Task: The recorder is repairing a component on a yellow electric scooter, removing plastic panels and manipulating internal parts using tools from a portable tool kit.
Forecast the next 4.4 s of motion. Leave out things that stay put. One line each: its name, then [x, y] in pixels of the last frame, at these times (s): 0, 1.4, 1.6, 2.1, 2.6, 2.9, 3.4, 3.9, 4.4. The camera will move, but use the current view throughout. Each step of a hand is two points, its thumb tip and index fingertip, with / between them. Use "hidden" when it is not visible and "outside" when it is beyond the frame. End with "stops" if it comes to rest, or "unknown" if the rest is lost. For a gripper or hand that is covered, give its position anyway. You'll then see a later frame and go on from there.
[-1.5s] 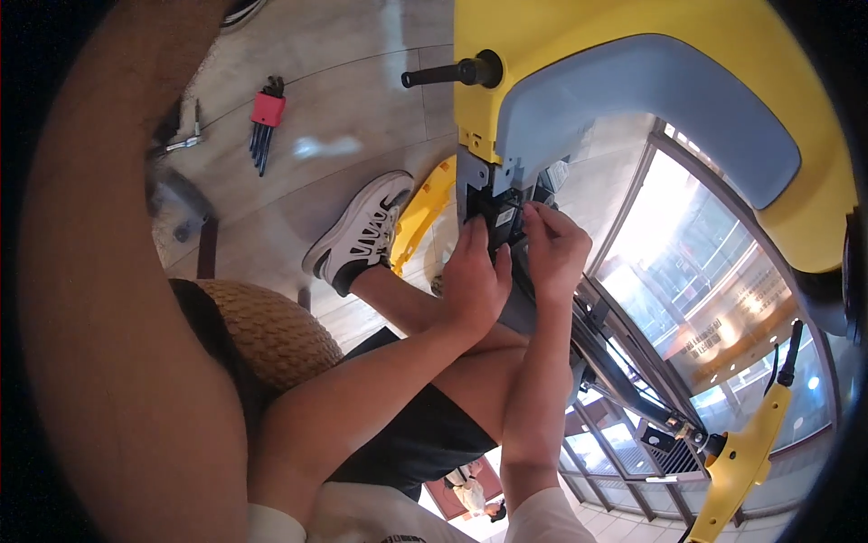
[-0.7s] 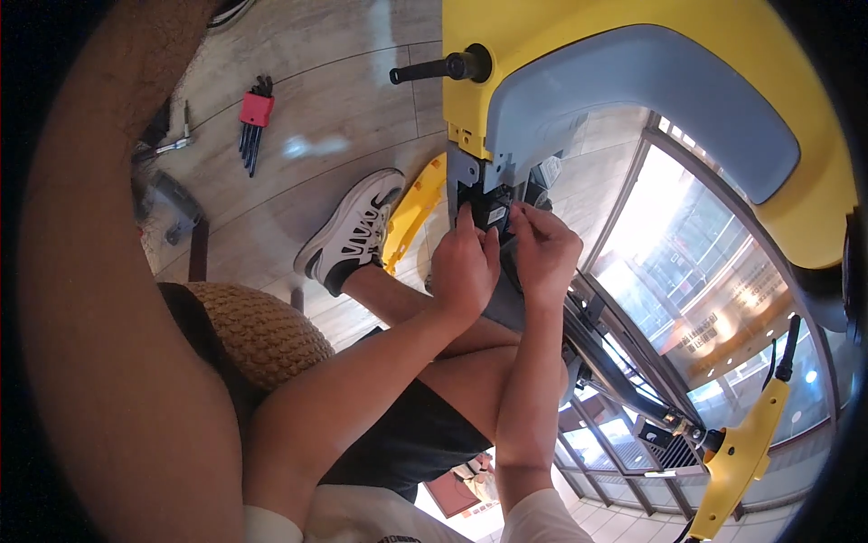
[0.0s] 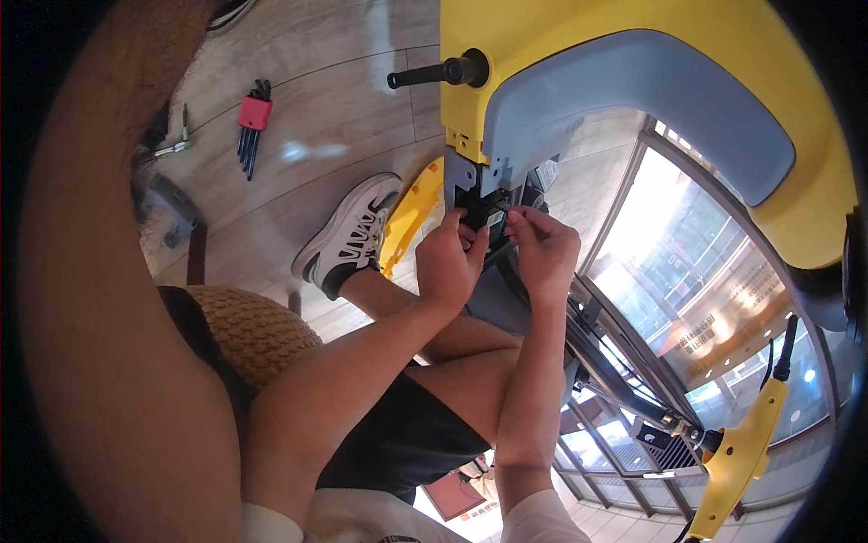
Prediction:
left hand: [485, 231]/[467, 216] [476, 215]/[445, 190] [495, 223]/[485, 228] [494, 200]/[500, 205] [498, 207]/[502, 214] [499, 204]/[502, 208] [497, 205]/[501, 211] [491, 206]/[497, 212] [498, 203]/[505, 208]
right hand: [517, 214]/[515, 211] [514, 212]/[505, 227] [514, 210]/[511, 229] [513, 231]/[519, 206] [524, 236]/[517, 215] [514, 223]/[519, 207] [517, 218]/[517, 214] [515, 233]/[518, 220] [517, 210]/[502, 229]

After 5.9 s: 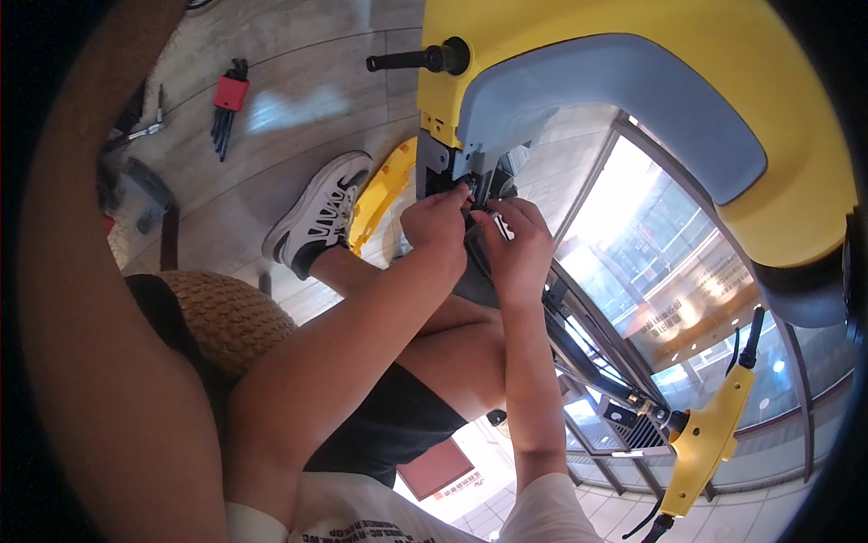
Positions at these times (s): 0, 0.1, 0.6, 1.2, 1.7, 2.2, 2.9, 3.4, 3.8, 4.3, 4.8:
left hand: [462, 186]/[464, 192] [462, 185]/[463, 191] [463, 186]/[466, 196] [440, 168]/[438, 172] [430, 164]/[443, 156] [442, 167]/[449, 156] [438, 176]/[446, 165] [443, 172]/[446, 166] [438, 171]/[445, 159] [441, 171]/[445, 156] [429, 162]/[435, 150]
right hand: [490, 204]/[497, 203] [485, 207]/[494, 206] [473, 207]/[476, 208] [454, 192]/[455, 196] [444, 159]/[430, 166] [463, 165]/[452, 172] [466, 179]/[460, 186] [479, 187]/[484, 187] [461, 176]/[463, 181] [456, 189]/[458, 183] [452, 173]/[459, 173]

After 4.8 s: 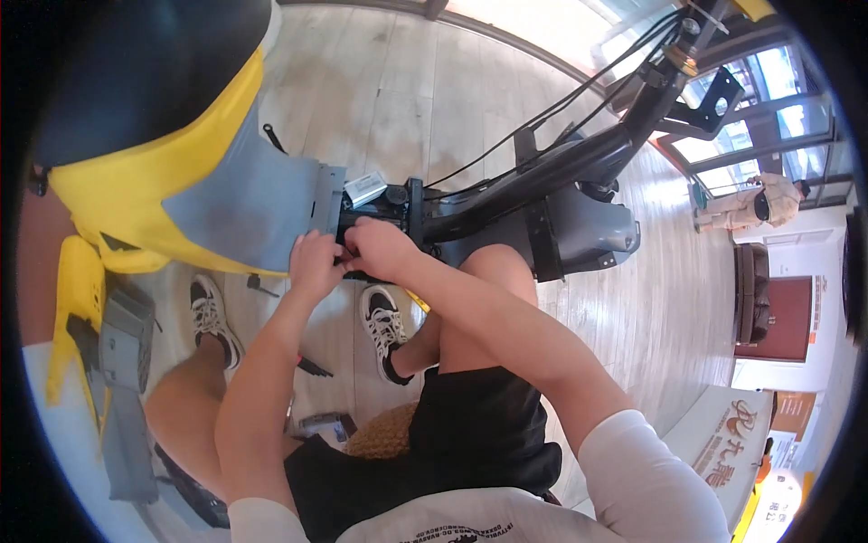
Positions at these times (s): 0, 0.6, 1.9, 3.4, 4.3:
black L-shaped hex key: hidden hidden [345, 252] [385, 219] [384, 285]
left hand: [350, 267]/[343, 261] [345, 263]/[339, 256] [327, 268]/[321, 259] [278, 493]/[278, 458] [289, 476]/[287, 437]
right hand: [351, 259]/[358, 249] [348, 263]/[351, 255] [363, 260]/[360, 254] [383, 221]/[396, 223] [393, 272]/[390, 265]

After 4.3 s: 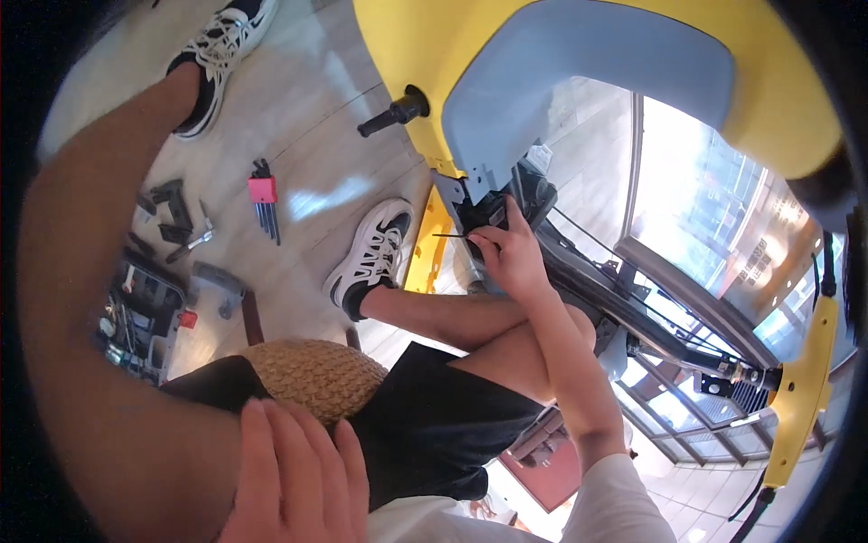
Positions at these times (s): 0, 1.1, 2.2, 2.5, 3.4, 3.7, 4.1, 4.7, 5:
black L-shaped hex key: [452, 236] [490, 203] hidden hidden [574, 410] [568, 366] [534, 383] [299, 452] [297, 461]
left hand: [318, 490]/[324, 418] [369, 277]/[356, 270] [363, 274]/[372, 237] [340, 253]/[361, 216] [363, 144]/[388, 124] [514, 229]/[500, 192] [539, 446]/[506, 355] [363, 450]/[365, 331] [354, 458]/[365, 349]
right hand: [476, 239]/[477, 229] [493, 206]/[496, 212] [486, 204]/[481, 207] [543, 348]/[544, 340] [555, 428]/[553, 410] [555, 396]/[537, 387] [492, 458]/[472, 444] [506, 231]/[476, 228] [478, 238]/[481, 222]

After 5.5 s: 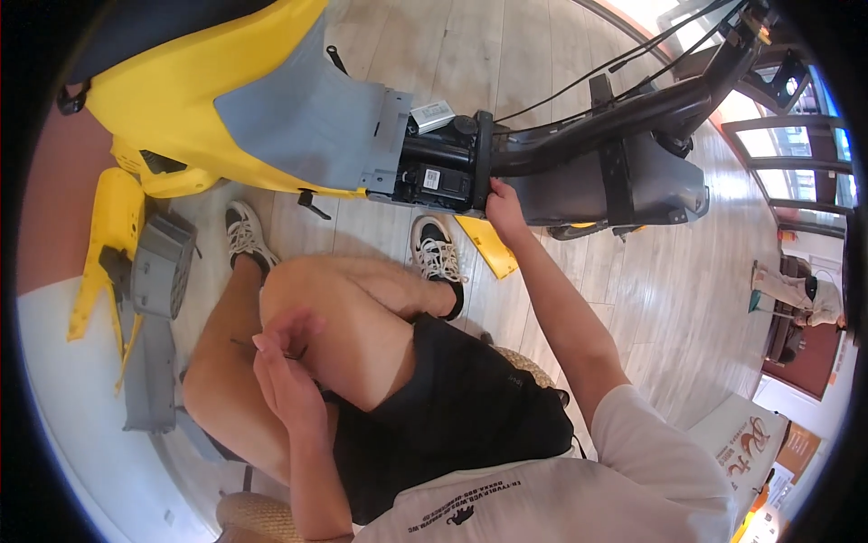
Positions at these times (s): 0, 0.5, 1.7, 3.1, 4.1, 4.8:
black L-shaped hex key: [248, 345] [249, 343] [257, 334] [295, 387] hidden hidden
left hand: [253, 332]/[302, 310] [253, 333]/[300, 308] [267, 319]/[307, 302] [305, 390]/[307, 385] [259, 379]/[244, 360] [267, 322]/[232, 287]
right hand: [489, 194]/[476, 181] [498, 199]/[500, 195] [495, 202]/[494, 199] [381, 237]/[390, 171] [367, 265]/[395, 190] [390, 313]/[423, 229]

